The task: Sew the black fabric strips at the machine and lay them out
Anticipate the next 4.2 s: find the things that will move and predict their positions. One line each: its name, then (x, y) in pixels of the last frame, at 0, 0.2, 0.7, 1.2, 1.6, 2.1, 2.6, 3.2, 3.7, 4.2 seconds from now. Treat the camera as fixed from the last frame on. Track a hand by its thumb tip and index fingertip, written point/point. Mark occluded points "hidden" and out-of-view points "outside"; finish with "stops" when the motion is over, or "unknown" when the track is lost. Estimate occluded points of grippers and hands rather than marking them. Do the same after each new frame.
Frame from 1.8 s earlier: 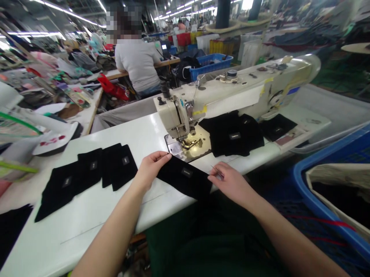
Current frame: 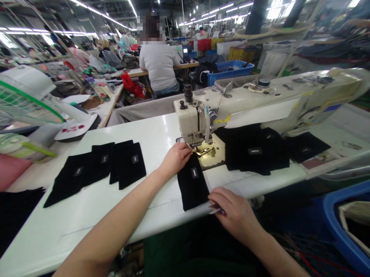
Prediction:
black fabric strip with label: (193, 182) (193, 182) (192, 180) (190, 173) (189, 167) (185, 155) (180, 146) (175, 138) (175, 139) (170, 146)
small metal thread snips: (216, 210) (215, 211) (213, 207) (215, 213) (211, 200) (205, 180) (206, 176) (230, 170) (255, 156) (287, 171)
left hand: (191, 152)/(193, 154) (192, 154)/(194, 155) (189, 153)/(192, 152) (199, 210)/(209, 201) (198, 200)/(205, 192) (196, 181)/(200, 175) (191, 165)/(195, 162) (190, 156)/(194, 154) (188, 157)/(190, 148) (178, 168)/(180, 158)
right hand: (216, 202)/(208, 202) (216, 202)/(209, 202) (218, 204)/(209, 203) (220, 208)/(208, 201) (218, 198)/(206, 191) (209, 177)/(201, 174) (211, 176)/(203, 171) (232, 167)/(223, 160) (249, 153)/(249, 150) (271, 160)/(273, 144)

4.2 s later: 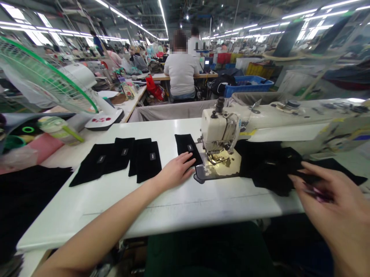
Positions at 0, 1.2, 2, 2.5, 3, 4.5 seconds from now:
black fabric strip with label: (188, 148) (156, 156) stops
black fabric strip with label: (276, 168) (209, 194) (205, 191) (206, 188) (206, 187) (203, 167)
small metal thread snips: (315, 192) (243, 208) (232, 218) (231, 218) (228, 220) (222, 200)
left hand: (194, 170)/(196, 161) (205, 164)/(204, 162) (207, 161)/(207, 163) (207, 159)/(208, 161) (207, 159)/(209, 160) (216, 200)/(219, 193)
right hand: (297, 178)/(301, 162) (226, 202)/(222, 203) (226, 217)/(219, 208) (235, 215)/(221, 205) (233, 215)/(220, 204) (227, 200)/(219, 191)

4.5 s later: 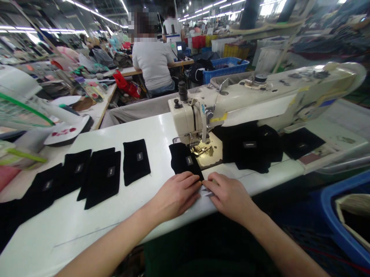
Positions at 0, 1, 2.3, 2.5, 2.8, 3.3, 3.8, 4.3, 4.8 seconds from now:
black fabric strip with label: (185, 163) (177, 147) (162, 145) (152, 151) stops
black fabric strip with label: hidden (246, 150) (213, 192) (202, 202) (195, 212) (192, 191) (189, 189) (190, 183) (190, 183)
small metal thread snips: (208, 193) (241, 144) (239, 189) (230, 200) (222, 208) (228, 207) (220, 220) (216, 211) (214, 210)
left hand: (200, 195)/(204, 186) (190, 166)/(193, 161) (173, 166)/(176, 157) (163, 170)/(166, 167) (198, 186)/(197, 187) (186, 157)/(188, 160) (189, 160)/(190, 161) (189, 156)/(190, 157) (189, 156)/(191, 156)
right hand: (213, 191)/(204, 185) (243, 144)/(240, 137) (221, 184)/(226, 188) (211, 195)/(216, 199) (204, 204)/(207, 206) (209, 209)/(208, 203) (221, 209)/(204, 206) (219, 204)/(207, 201) (218, 204)/(207, 202)

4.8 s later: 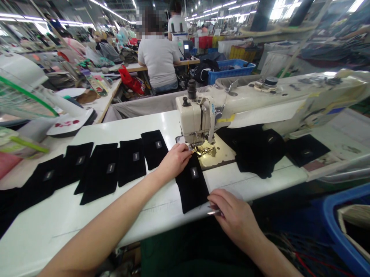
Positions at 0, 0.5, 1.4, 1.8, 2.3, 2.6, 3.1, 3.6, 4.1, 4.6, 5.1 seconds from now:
black fabric strip with label: (192, 182) (192, 180) (190, 168) (188, 161) (184, 152) (183, 147) (178, 140) (176, 136) (175, 137) (164, 141) (164, 141)
black fabric strip with label: hidden hidden (256, 153) (256, 153) (255, 155) (267, 155) (263, 166) (250, 172) (242, 162) (204, 184) (199, 188)
small metal thread snips: (214, 212) (214, 207) (212, 204) (237, 179) (271, 153) (296, 163) (290, 181) (280, 183) (248, 202) (193, 211) (228, 193)
left hand: (192, 155)/(194, 155) (189, 155)/(193, 153) (201, 202)/(206, 193) (200, 192)/(204, 184) (196, 179)/(200, 173) (193, 171)/(198, 166) (191, 160)/(194, 157) (190, 156)/(193, 153) (185, 156)/(189, 151) (181, 162)/(176, 167) (188, 161)/(189, 159)
right hand: (219, 205)/(208, 202) (219, 205)/(208, 201) (220, 202)/(206, 194) (235, 174)/(227, 164) (258, 148)/(263, 149) (277, 152)/(285, 153) (267, 170)/(275, 171) (258, 176)/(265, 174) (239, 190)/(228, 180) (200, 207)/(187, 199) (217, 188)/(217, 191)

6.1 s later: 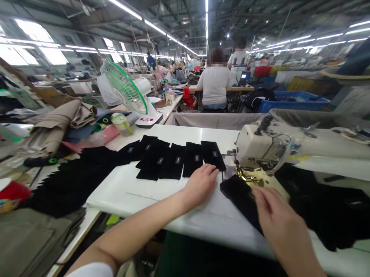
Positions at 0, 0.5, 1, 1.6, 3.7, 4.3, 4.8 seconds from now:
black fabric strip with label: (213, 155) (209, 156) (198, 164) (185, 163) (131, 156) (125, 168) (134, 157)
black fabric strip with label: (244, 200) (205, 193) (205, 193) (205, 193) (205, 193) (205, 193) (236, 186)
left hand: (217, 181)/(222, 173) (213, 175)/(212, 176) (195, 180)/(195, 181) (174, 178)/(174, 179) (120, 169)/(122, 168) (117, 184)/(113, 182) unknown
right hand: (259, 196)/(253, 189) (200, 145)/(205, 140) (191, 150)/(194, 146) (180, 149)/(184, 146) (126, 145)/(130, 143) (125, 157)/(135, 154) (241, 191)/(238, 192)

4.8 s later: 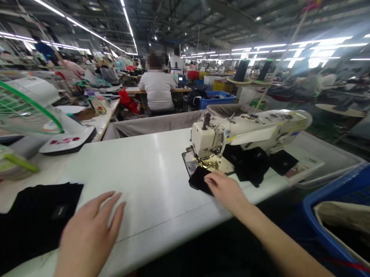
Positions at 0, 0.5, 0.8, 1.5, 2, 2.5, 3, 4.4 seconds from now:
black fabric strip with label: (202, 180) (221, 190) (217, 192) (213, 191) (211, 186) (211, 186) (212, 184) (206, 163)
small metal thread snips: hidden (241, 187) (241, 204) (236, 217) (232, 214) (228, 214) (226, 213) (261, 172)
right hand: (207, 182)/(205, 183) (234, 186)/(237, 189) (233, 200)/(228, 198) (231, 213)/(222, 209) (231, 207)/(222, 207) (233, 208)/(222, 207) (234, 209)/(221, 206) (254, 168)/(252, 170)

